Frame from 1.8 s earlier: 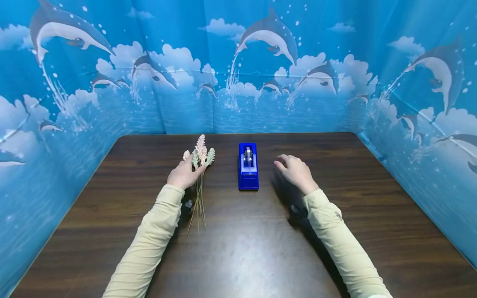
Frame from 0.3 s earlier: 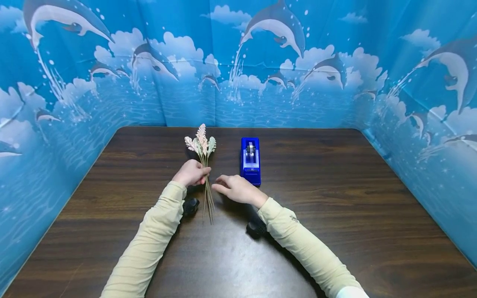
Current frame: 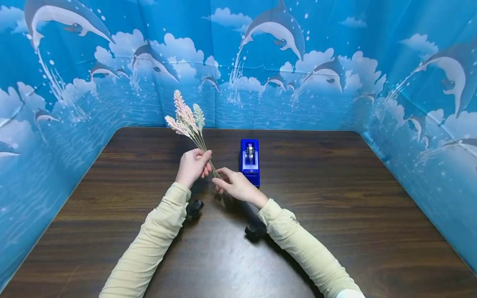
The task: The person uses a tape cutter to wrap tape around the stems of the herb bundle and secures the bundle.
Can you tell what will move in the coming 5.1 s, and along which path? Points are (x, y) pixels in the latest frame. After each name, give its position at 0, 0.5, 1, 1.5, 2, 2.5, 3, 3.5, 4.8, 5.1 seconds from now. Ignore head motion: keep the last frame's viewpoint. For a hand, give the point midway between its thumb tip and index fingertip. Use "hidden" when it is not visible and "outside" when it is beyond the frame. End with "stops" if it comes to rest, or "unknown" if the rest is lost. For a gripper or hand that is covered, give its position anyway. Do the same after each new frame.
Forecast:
pink and green herb bundle: (195, 134) (182, 127) (179, 130) (190, 144) (193, 164) (193, 174) (194, 177) (193, 178) (201, 182) (202, 181)
left hand: (205, 156) (206, 144) (215, 145) (224, 160) (238, 167) (239, 180) (239, 179) (239, 179) (248, 173) (248, 171)
right hand: (208, 177) (220, 163) (227, 158) (248, 166) (257, 172) (257, 178) (260, 167) (249, 166) (254, 164) (255, 164)

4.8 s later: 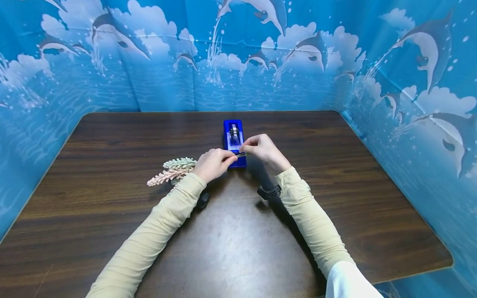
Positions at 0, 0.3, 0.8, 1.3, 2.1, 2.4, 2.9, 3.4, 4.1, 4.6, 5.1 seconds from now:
pink and green herb bundle: (182, 171) (183, 169) (183, 165) (181, 162) (179, 161) (177, 160) (176, 158) (174, 159) (174, 158) (175, 157) (173, 153)

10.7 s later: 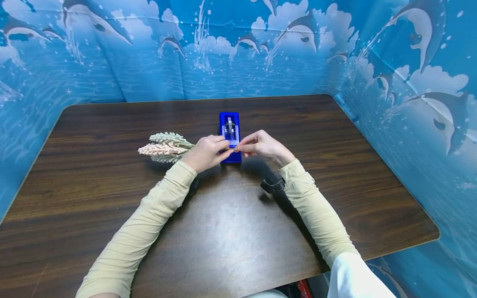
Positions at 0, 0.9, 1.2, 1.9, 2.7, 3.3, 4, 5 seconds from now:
pink and green herb bundle: (172, 149) (166, 161) (164, 166) (164, 166) (168, 158) (171, 157) (169, 156) (158, 170)
left hand: (224, 151) (221, 158) (222, 159) (224, 161) (222, 159) (223, 155) (220, 155) (224, 162)
right hand: (233, 150) (232, 150) (232, 150) (233, 154) (236, 155) (236, 154) (238, 156) (235, 160)

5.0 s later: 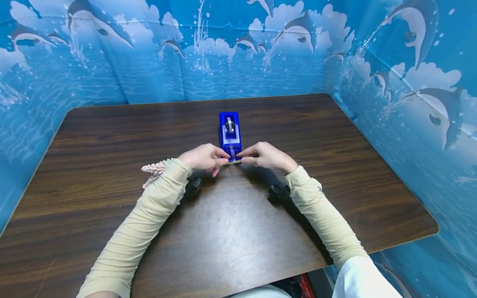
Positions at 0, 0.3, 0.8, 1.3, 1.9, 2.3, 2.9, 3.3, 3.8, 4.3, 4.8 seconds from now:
pink and green herb bundle: (160, 168) (162, 164) (164, 161) (163, 161) (164, 160) (166, 159) (169, 156) (167, 161) stops

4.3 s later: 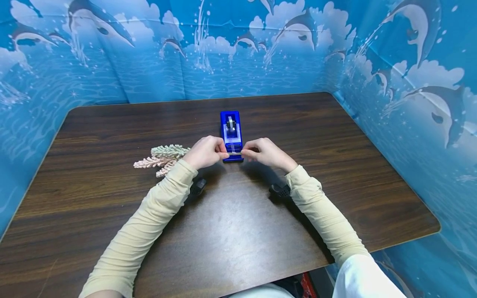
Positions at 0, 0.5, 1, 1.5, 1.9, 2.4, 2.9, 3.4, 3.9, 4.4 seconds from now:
left hand: (220, 156) (224, 155) (224, 150) (227, 147) (225, 147) (226, 148) (227, 151) (231, 150) (228, 147) (224, 137)

